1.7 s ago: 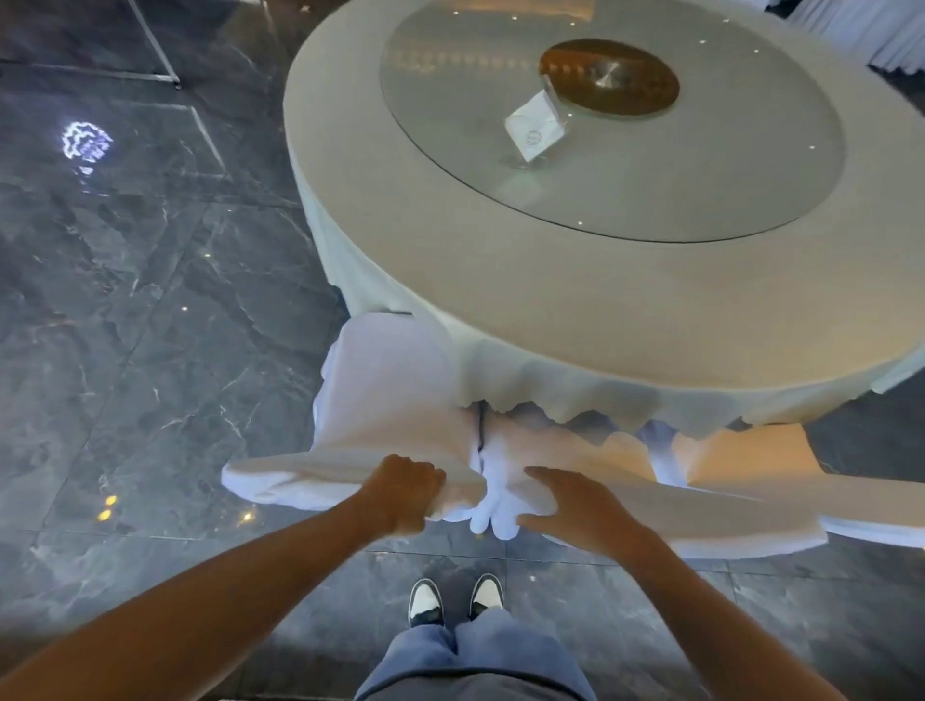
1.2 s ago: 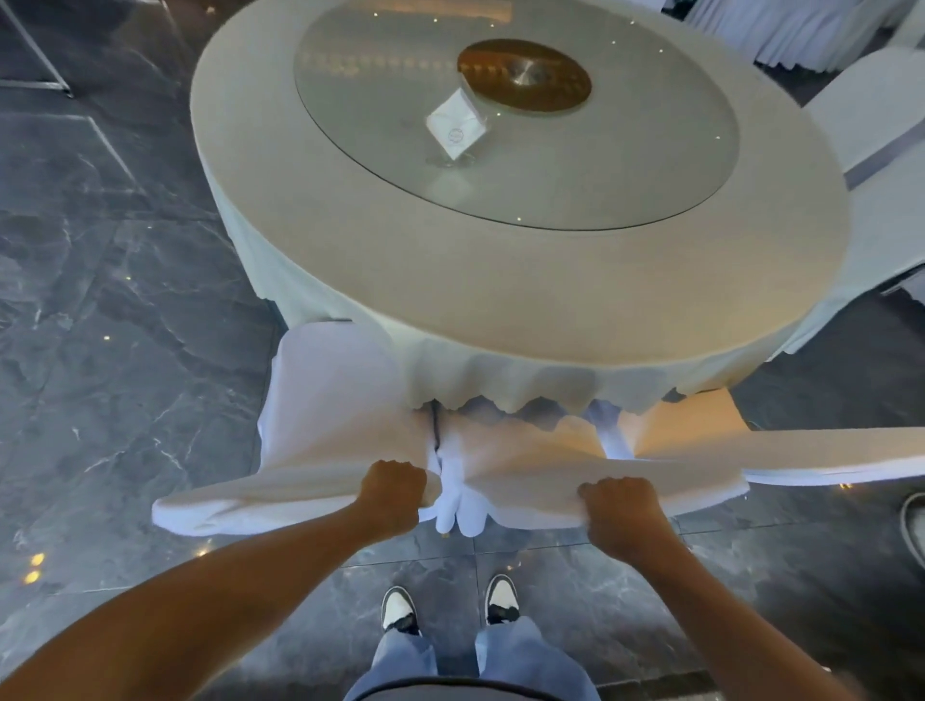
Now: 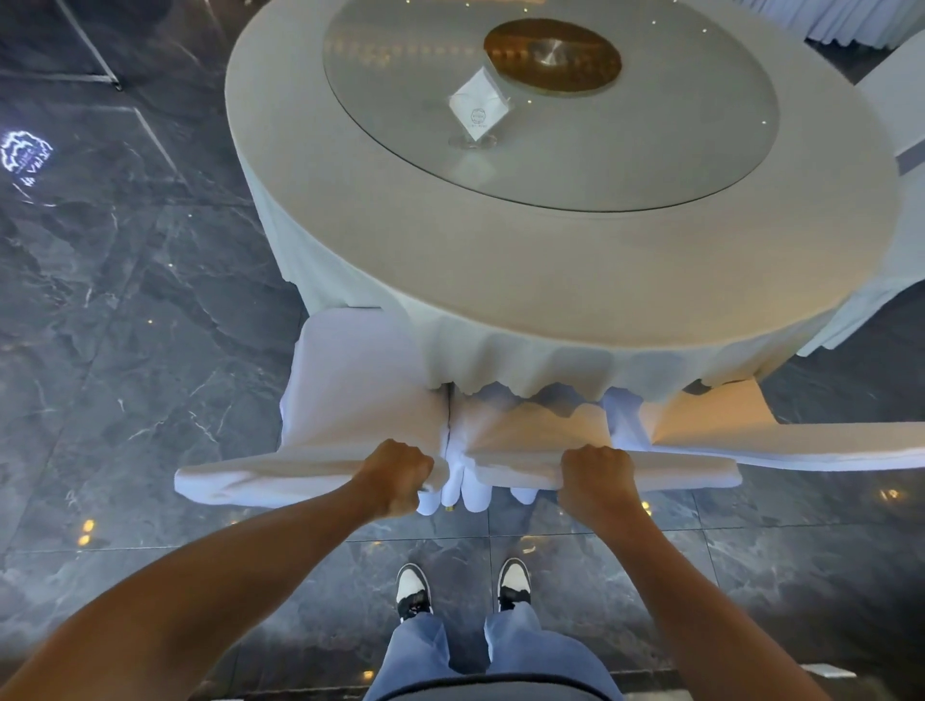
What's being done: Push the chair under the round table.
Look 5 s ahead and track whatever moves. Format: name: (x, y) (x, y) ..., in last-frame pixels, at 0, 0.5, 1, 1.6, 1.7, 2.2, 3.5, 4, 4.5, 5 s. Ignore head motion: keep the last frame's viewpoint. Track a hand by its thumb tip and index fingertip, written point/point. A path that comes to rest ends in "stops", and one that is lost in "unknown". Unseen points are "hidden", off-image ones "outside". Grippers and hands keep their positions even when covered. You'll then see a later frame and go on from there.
white-covered banquet chair: (532, 445) (533, 441) (525, 444) (534, 446) (552, 444) (550, 442) (574, 434) (572, 433) (574, 437) (584, 435)
white-covered banquet chair: (730, 426) (730, 426) (730, 426) (730, 426) (730, 426) (742, 426) (729, 448) (723, 444) (725, 452) (731, 443)
left hand: (402, 485)/(410, 481) (380, 479)/(395, 465) (383, 477)/(391, 472) (506, 514)/(508, 452) (576, 519)/(574, 460) (690, 493)/(674, 474) (698, 465)/(686, 458) (694, 471)/(682, 462) (687, 471)/(677, 466) (697, 468)/(683, 455)
right hand: (559, 483)/(572, 473) (570, 486)/(574, 477) (551, 492)/(556, 482) (647, 515)/(676, 464) (686, 517)/(728, 473) (876, 480)/(867, 436) (874, 496)/(863, 492) (863, 497)/(857, 495) (869, 499)/(867, 498) (863, 481)/(858, 481)

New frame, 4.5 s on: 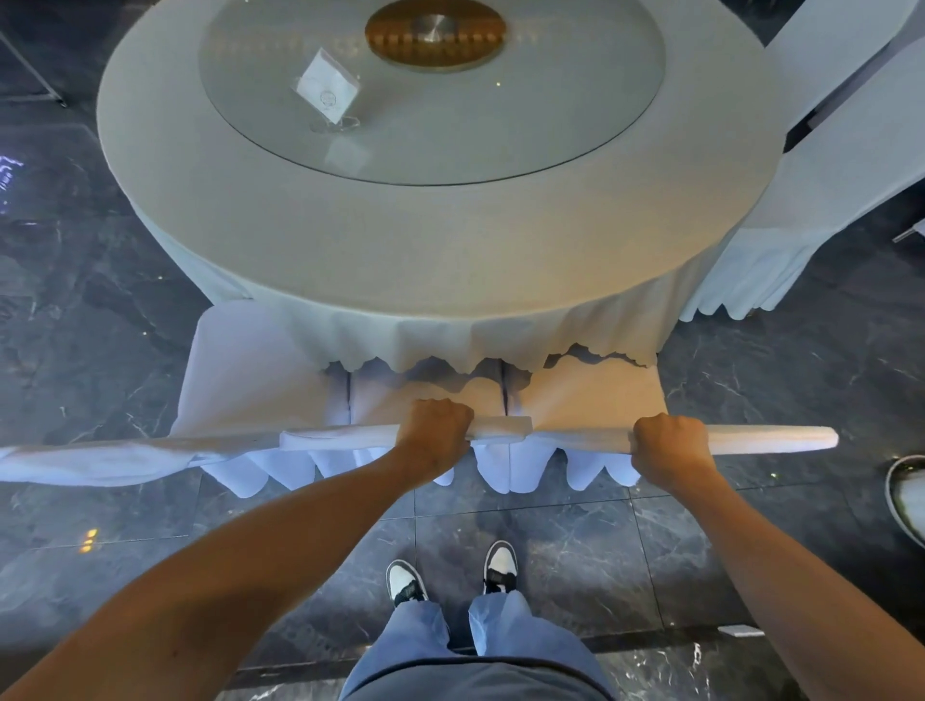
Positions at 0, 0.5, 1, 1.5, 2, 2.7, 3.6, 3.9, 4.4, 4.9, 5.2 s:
white-covered banquet chair: (405, 408) (408, 405) (410, 404) (476, 417) stops
white-covered banquet chair: (824, 181) (824, 181) (824, 181) (824, 181) (824, 181) (824, 181) (824, 181) (823, 170) (833, 151) (854, 130) (859, 116)
white-covered banquet chair: (824, 58) (824, 58) (824, 58) (824, 58) (824, 58) (824, 58) (824, 58) (824, 58) (846, 34) (829, 37) (827, 34)
left hand: (459, 430)/(456, 426) (467, 427)/(462, 415) (469, 430)/(464, 417) (573, 408)/(567, 392) (776, 366)/(754, 339) (909, 208)/(875, 198) outside outside outside outside outside
right hand: (647, 447)/(648, 446) (642, 430)/(641, 431) (644, 432)/(644, 433) (664, 423)/(662, 422) (899, 397)/(886, 398) outside outside outside outside outside outside

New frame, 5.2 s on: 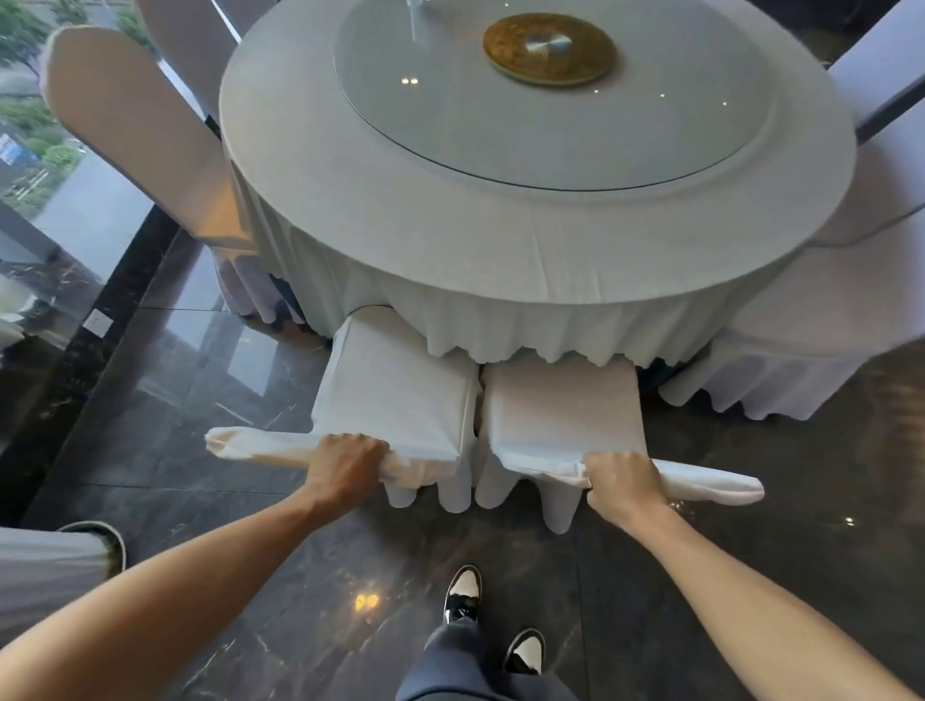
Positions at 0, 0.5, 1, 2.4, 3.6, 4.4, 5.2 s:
white-covered banquet chair: (393, 419) (397, 381) (407, 366) (480, 359) stops
white-covered banquet chair: (575, 434) (576, 409) (582, 399) (630, 406) stops
white-covered banquet chair: (838, 296) (838, 296) (838, 296) (838, 296) (838, 296) (868, 283) (871, 289)
white-covered banquet chair: (882, 188) (882, 188) (882, 188) (882, 188) (882, 188) (892, 174) (864, 178)
left hand: (364, 471)/(369, 466) (395, 409)/(402, 410) (413, 388)/(417, 388) (818, 357)/(789, 341) outside outside outside
right hand: (609, 488)/(597, 479) (613, 439)/(605, 431) (616, 416)/(615, 408) outside outside outside outside

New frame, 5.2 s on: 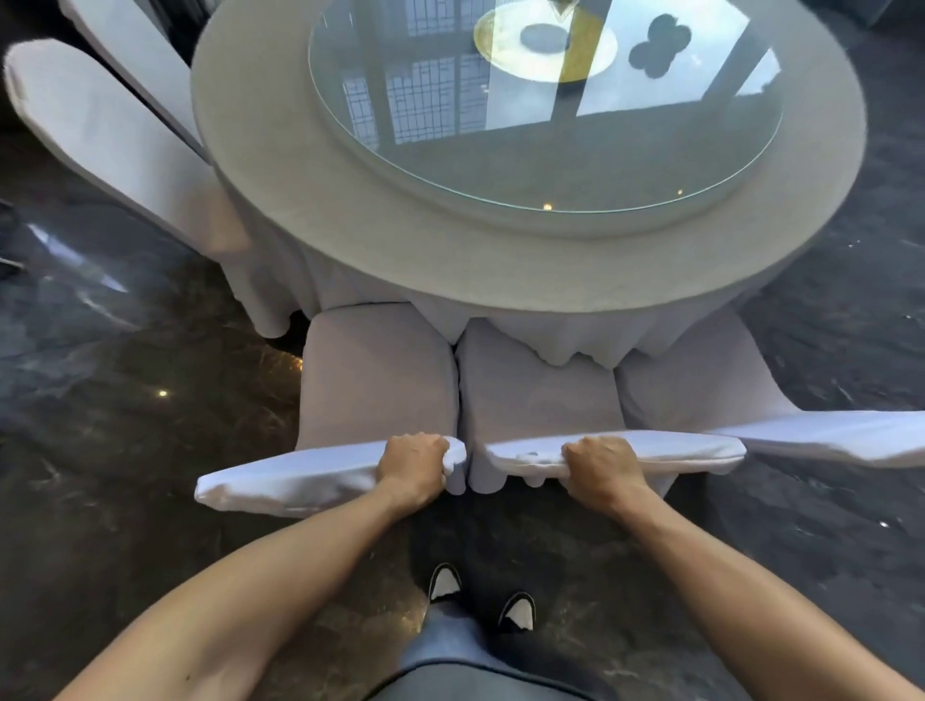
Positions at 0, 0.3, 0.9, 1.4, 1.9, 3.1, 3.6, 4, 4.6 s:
white-covered banquet chair: (369, 426) (369, 424) (392, 413) (392, 413) (392, 413) (381, 411) (388, 409) (390, 419) (395, 420)
white-covered banquet chair: (556, 419) (556, 419) (559, 414) (576, 409) (573, 408) (560, 407) (561, 407) (562, 406) (571, 407)
white-covered banquet chair: (744, 405) (744, 405) (769, 405) (789, 399) (782, 398) (760, 412) stops
left hand: (433, 470)/(436, 459) (474, 469)/(464, 454) (678, 471)/(671, 456) (708, 456)/(693, 448) (707, 454)/(695, 452) (424, 486)/(427, 450) (428, 473)/(433, 470) (450, 479)/(454, 475) (513, 474)/(494, 461)
right hand: (569, 468)/(577, 464) (587, 474)/(582, 465) (826, 458)/(811, 438) (878, 446)/(864, 445) (870, 439)/(854, 437) (608, 465)/(593, 453) (622, 460)/(605, 453) (624, 455)/(608, 451) (649, 471)/(641, 459)

